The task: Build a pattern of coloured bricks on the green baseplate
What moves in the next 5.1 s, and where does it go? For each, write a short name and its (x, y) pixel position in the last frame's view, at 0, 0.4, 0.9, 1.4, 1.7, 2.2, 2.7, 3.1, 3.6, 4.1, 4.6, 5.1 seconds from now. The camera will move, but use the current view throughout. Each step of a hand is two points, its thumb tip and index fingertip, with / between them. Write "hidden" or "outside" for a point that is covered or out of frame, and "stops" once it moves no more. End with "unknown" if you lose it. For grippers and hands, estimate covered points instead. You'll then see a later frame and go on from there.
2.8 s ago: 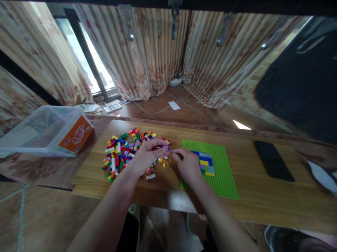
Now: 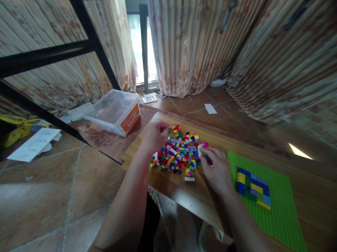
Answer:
small light blue brick: hidden hidden (201, 149) (250, 169) (256, 185) (252, 185) (253, 187) (251, 186) stops
left hand: (167, 130)/(171, 131) (170, 132)/(173, 135) (178, 133)/(180, 134) (224, 161)/(228, 164) (240, 180)/(240, 184) (238, 183)/(242, 184) (240, 184)/(243, 185) (240, 184)/(244, 184) (239, 183)/(243, 184) (239, 183)/(243, 184) (242, 193)/(249, 191) (238, 194)/(246, 189)
right hand: (202, 156)/(198, 150) (193, 154)/(190, 146) (200, 151)/(195, 146) (251, 171)/(249, 167) (259, 186)/(255, 182) (255, 184)/(246, 180) (254, 188)/(245, 182) (253, 188)/(244, 183) (253, 189)/(245, 184) (253, 190)/(249, 181) (256, 183)/(257, 185) (254, 184)/(256, 185)

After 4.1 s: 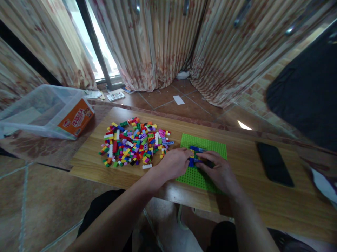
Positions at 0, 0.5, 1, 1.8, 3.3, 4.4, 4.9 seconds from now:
green baseplate: (203, 164) (203, 164) (203, 164) (203, 164) (203, 171) (191, 166) (191, 166)
left hand: (188, 160)/(192, 160) (189, 167)/(196, 164) (188, 169)/(195, 164) (189, 169)/(193, 165) (188, 154)/(191, 151) (207, 181)/(200, 155) (212, 177)/(212, 166)
right hand: (198, 162)/(195, 157) (200, 157)/(202, 158) (199, 157)/(201, 158) (199, 158)/(200, 158) (215, 155)/(213, 160) (205, 150)/(203, 150) (190, 150)/(192, 139)

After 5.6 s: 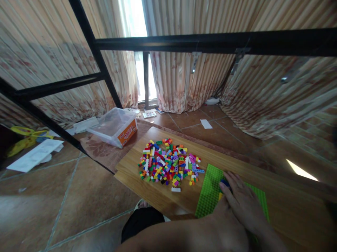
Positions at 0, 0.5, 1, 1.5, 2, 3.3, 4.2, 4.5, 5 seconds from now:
dark green brick: hidden hidden hidden hidden (165, 133) (225, 174) (225, 176) (225, 174) (238, 174)
red brick: hidden hidden hidden hidden hidden hidden (164, 142) (173, 141) (189, 151)
left hand: (248, 230)/(252, 209) (255, 231)/(251, 216) (221, 175)/(222, 168) (159, 143)/(161, 138) (163, 136)/(167, 131) (194, 150)/(195, 147) (162, 145)/(167, 142) (175, 144)/(176, 141) (189, 151)/(193, 149)
right hand: (223, 186)/(225, 174) (224, 183)/(226, 175) (246, 182)/(244, 181) (240, 179)/(237, 180) (240, 177)/(237, 177) (221, 179)/(222, 170) (220, 178)/(222, 170) (221, 177)/(223, 167) (246, 174)/(234, 170)

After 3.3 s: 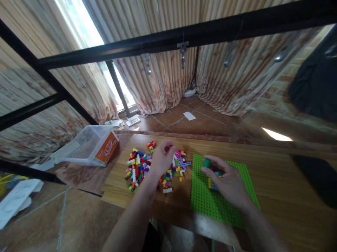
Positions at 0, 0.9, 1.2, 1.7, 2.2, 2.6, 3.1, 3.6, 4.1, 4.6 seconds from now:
dark green brick: (206, 162) (206, 163) (205, 162) (215, 158) (189, 174) (189, 172) hidden hidden hidden hidden
red brick: hidden (147, 148) (153, 145) (168, 151) (179, 159) (185, 162) (191, 167) (193, 167) stops
left hand: (174, 148)/(175, 144) (145, 151)/(150, 147) (155, 148)/(156, 144) (168, 151)/(172, 148) (183, 167)/(183, 159) (188, 170)/(188, 163) (197, 175)/(196, 169) (199, 173)/(198, 171) (200, 171)/(197, 165) (202, 172)/(197, 166)
right hand: (202, 168)/(203, 159) (202, 168)/(203, 159) (202, 166)/(204, 156) (221, 156)/(212, 156) (188, 180)/(184, 167) (191, 168)/(189, 162) (194, 165)/(192, 168) (196, 166)/(196, 168) (199, 163)/(197, 161) (196, 166)/(192, 174)

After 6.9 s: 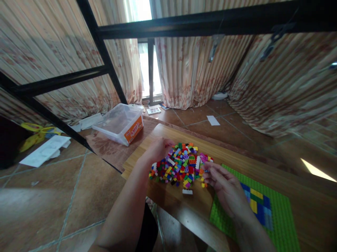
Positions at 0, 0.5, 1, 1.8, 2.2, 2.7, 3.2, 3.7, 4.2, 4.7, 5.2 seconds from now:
long red brick: hidden hidden hidden (214, 168) (214, 172) (219, 166) (207, 164) hidden hidden hidden hidden
dark blue brick: hidden hidden hidden hidden hidden hidden hidden hidden hidden (163, 142) (199, 160)
left hand: (169, 148)/(175, 148) (162, 154)/(172, 150) (167, 153)/(170, 154) (215, 164)/(212, 167) (217, 162)/(212, 171) (213, 159)/(210, 167) (198, 159)/(198, 165) (200, 163)/(198, 162) (159, 143)/(165, 139) (162, 143)/(165, 142) (199, 162)/(206, 162)
right hand: (210, 169)/(206, 165) (209, 169)/(204, 165) (209, 169)/(204, 164) (216, 162)/(212, 166) (216, 164)/(212, 168) (221, 162)/(216, 166) (206, 168)/(205, 164) (207, 167)/(205, 164) (208, 168)/(205, 166) (208, 167)/(205, 166) (208, 165)/(204, 163)

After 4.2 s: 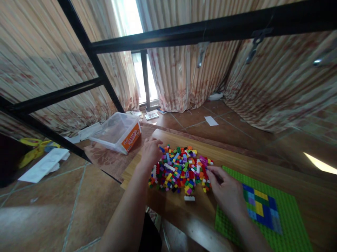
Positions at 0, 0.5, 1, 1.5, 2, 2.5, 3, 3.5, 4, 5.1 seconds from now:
dark blue brick: hidden (162, 147) (199, 164) (257, 171) (288, 177) (286, 178) (280, 176) (258, 176) (242, 180) (286, 192)
left hand: (157, 149)/(163, 144) (160, 149)/(164, 148) (198, 167)/(206, 166) (225, 180)/(233, 176) (243, 190)/(247, 186) (243, 193)/(249, 188) (242, 193)/(250, 187) (252, 183)/(252, 180) (248, 179)/(247, 180) (239, 181)/(238, 179)
right hand: (209, 172)/(206, 169) (208, 171)/(205, 169) (208, 169)/(204, 167) (265, 175)/(258, 169) (300, 183)/(286, 175) (296, 183)/(284, 176) (289, 181)/(277, 175) (262, 182)/(260, 177) (243, 187)/(242, 172) (286, 198)/(283, 188)

